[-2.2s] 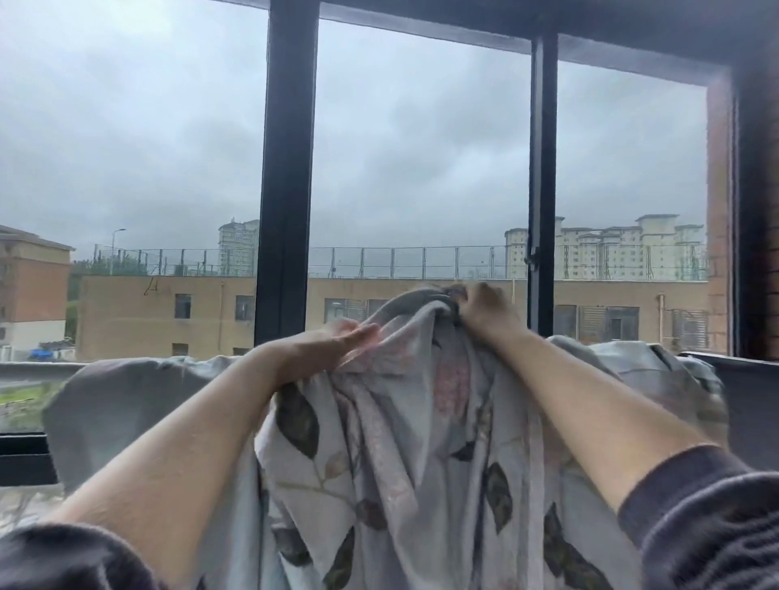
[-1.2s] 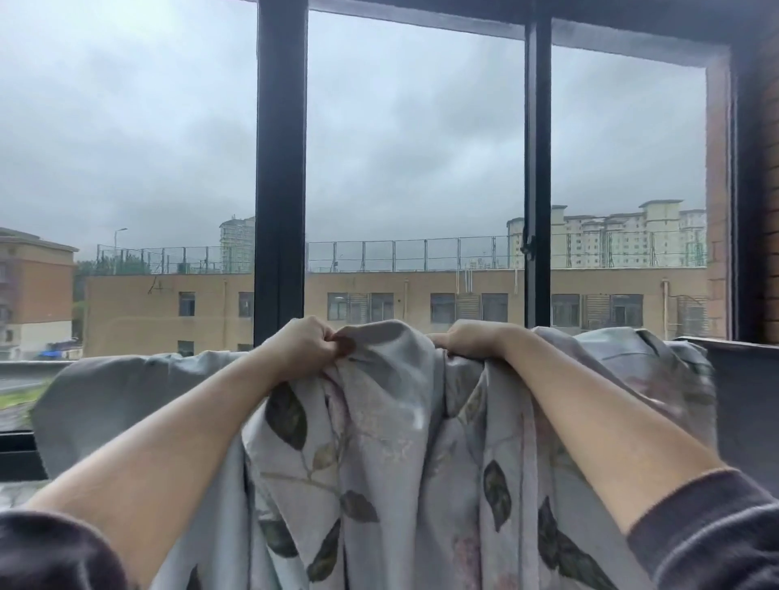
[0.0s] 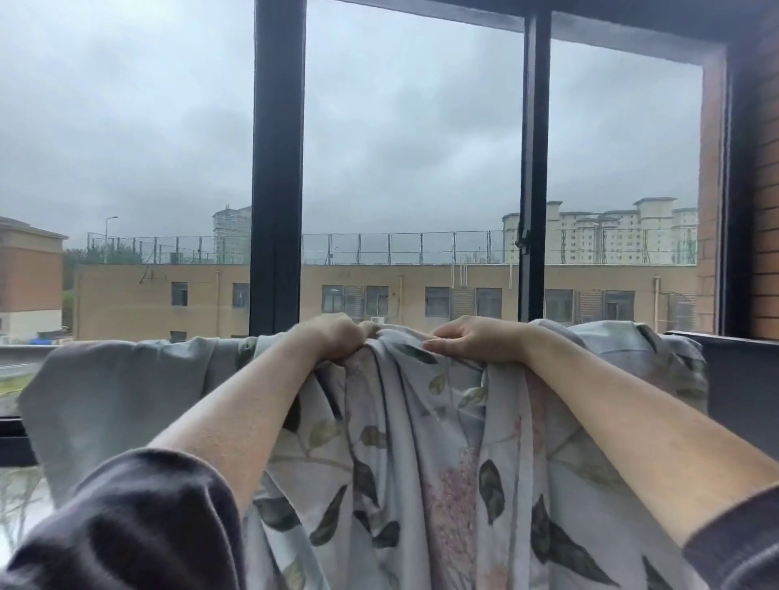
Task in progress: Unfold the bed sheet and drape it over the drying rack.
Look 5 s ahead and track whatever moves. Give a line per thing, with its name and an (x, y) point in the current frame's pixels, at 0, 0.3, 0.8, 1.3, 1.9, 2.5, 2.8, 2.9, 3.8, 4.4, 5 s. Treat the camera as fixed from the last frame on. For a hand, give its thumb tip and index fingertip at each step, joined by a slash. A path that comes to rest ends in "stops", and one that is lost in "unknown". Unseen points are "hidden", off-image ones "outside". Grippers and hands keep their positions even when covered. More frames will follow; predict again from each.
gray floral bed sheet: (402, 456) (395, 473) (365, 512) (367, 496) (355, 469) (362, 481) (349, 487) (349, 492) (157, 527) (154, 564) (202, 558)
left hand: (372, 318)/(357, 333) (336, 338)/(320, 345) (239, 349)/(249, 339) (222, 346)/(237, 340) (197, 334)/(204, 347) (163, 356)/(164, 355) (165, 370)/(170, 339) (121, 370)/(112, 336) outside outside outside
right hand: (418, 342)/(425, 365) (437, 321)/(459, 345) (311, 382)/(293, 362) (321, 335)/(299, 336) (397, 323)/(392, 335) (355, 324)/(390, 355) (324, 325)/(326, 331) (278, 351)/(285, 343) (106, 341)/(154, 361) (108, 386)/(148, 339) (29, 545)/(51, 526)

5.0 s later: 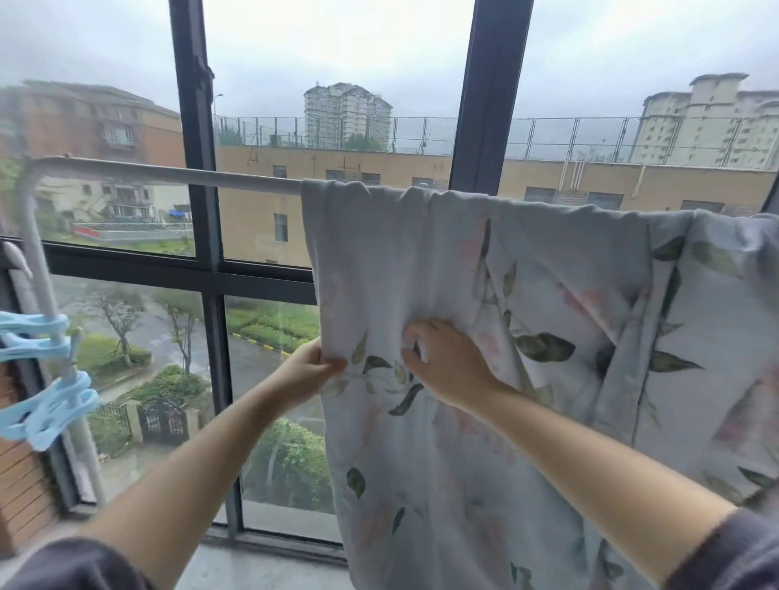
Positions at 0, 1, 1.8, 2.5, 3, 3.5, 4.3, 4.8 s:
gray floral bed sheet: (542, 383) (464, 387) (398, 312) (385, 318) (363, 305) (335, 302) (331, 295) (353, 310)
left hand: (348, 364)/(354, 358) (286, 305)/(292, 313) (293, 180)/(299, 184) (261, 191)/(271, 209) (177, 128)/(189, 148) (171, 143)/(180, 163) (183, 153)/(184, 182) (182, 251)/(191, 271)
right hand: (404, 348)/(405, 339) (352, 317)/(361, 317) (346, 133)/(348, 154) (314, 173)/(328, 194) (303, 162)/(326, 187) (254, 151)/(266, 165) (280, 170)/(326, 200) (290, 167)/(326, 197)

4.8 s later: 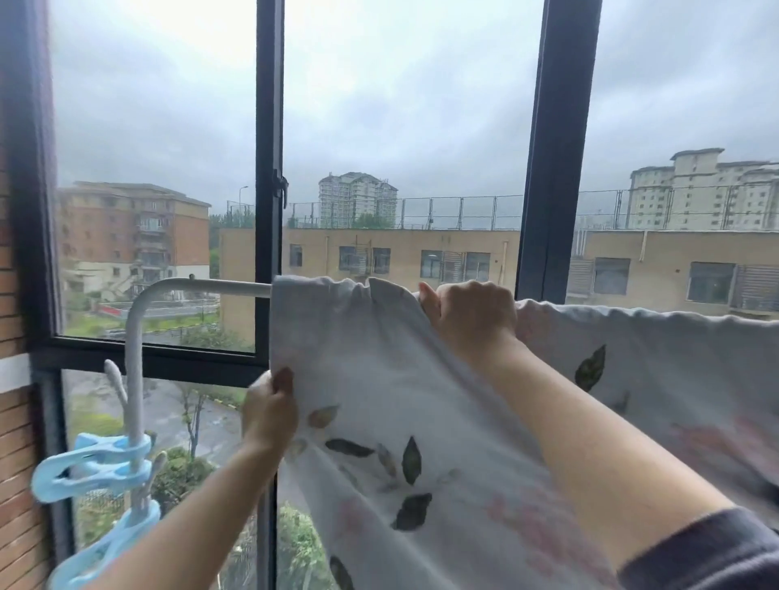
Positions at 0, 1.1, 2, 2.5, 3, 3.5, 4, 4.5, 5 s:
gray floral bed sheet: (493, 438) (450, 443) (383, 449) (368, 463) (455, 483) (464, 493) (422, 530) (408, 546) (407, 579)
left hand: (290, 369)/(298, 390) (215, 289)/(213, 284) (243, 356)/(237, 363) (219, 391)/(217, 414) outside outside outside outside outside
right hand: (421, 282)/(447, 308) (396, 288)/(416, 306) (290, 267)/(312, 284) (297, 302)/(298, 274) outside/(381, 572) outside outside outside outside

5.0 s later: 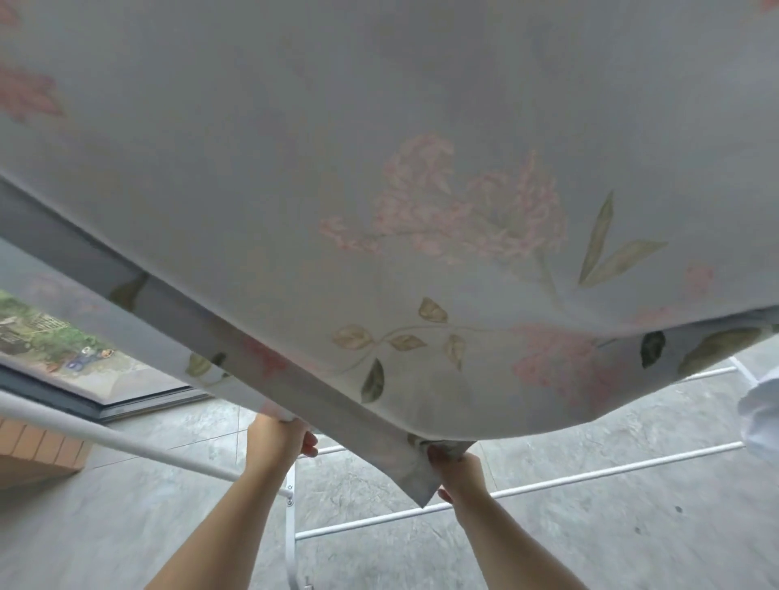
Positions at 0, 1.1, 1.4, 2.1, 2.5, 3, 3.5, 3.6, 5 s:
right hand: (431, 449)/(431, 471) (482, 170)/(451, 132) unknown

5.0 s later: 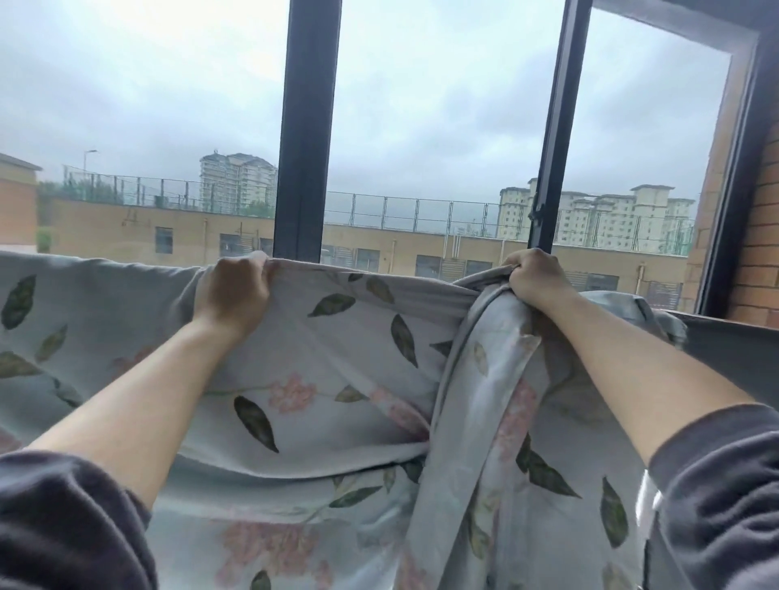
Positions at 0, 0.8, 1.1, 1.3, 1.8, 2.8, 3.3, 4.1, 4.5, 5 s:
gray floral bed sheet: (359, 426) (363, 414) (358, 414) (347, 414) (342, 422) (390, 399) (295, 380) (264, 396) (275, 398) (275, 404)
left hand: (266, 257)/(259, 275) (406, 298)/(401, 284) (325, 287)/(337, 294) (240, 276)/(251, 280) (177, 266)/(172, 277) (366, 265)/(375, 275) (210, 233)/(221, 242) (278, 285)/(264, 298) (275, 284)/(260, 296) (273, 286)/(254, 295)
right hand: (522, 273)/(498, 271) (518, 279)/(496, 276) (521, 282)/(498, 276) (515, 280)/(493, 276) (519, 283)/(498, 276) (511, 250)/(490, 241) (393, 220)/(376, 207) (362, 235)/(358, 243) (439, 281)/(456, 289) (429, 278)/(413, 273)

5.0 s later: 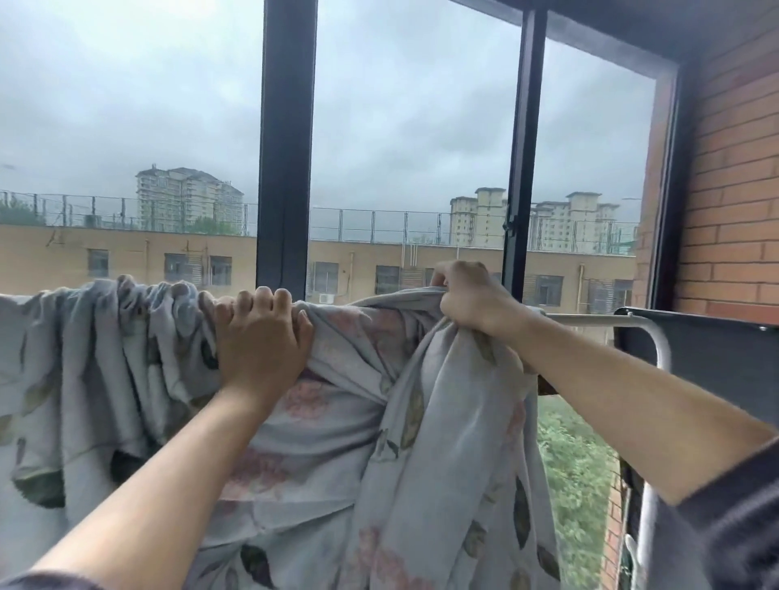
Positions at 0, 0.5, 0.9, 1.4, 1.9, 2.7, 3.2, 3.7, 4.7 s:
gray floral bed sheet: (310, 438) (306, 423) (312, 441) (349, 440) (379, 437) (430, 402) (452, 423) (477, 401) (471, 439)
left hand: (298, 313)/(275, 323) (287, 323)/(269, 324) (296, 322)/(276, 318) (375, 337)/(344, 316) (357, 340)/(336, 322) (329, 326)/(316, 317) (486, 352)/(463, 304) (394, 296)/(388, 301) (499, 368)/(526, 319)
right hand: (452, 295)/(435, 290) (469, 313)/(467, 288) (537, 358)/(525, 293) (582, 352)/(557, 342) (498, 327)/(486, 295) (607, 278)/(601, 285) (585, 310)/(601, 279) (621, 251)/(624, 257) (601, 345)/(609, 305)

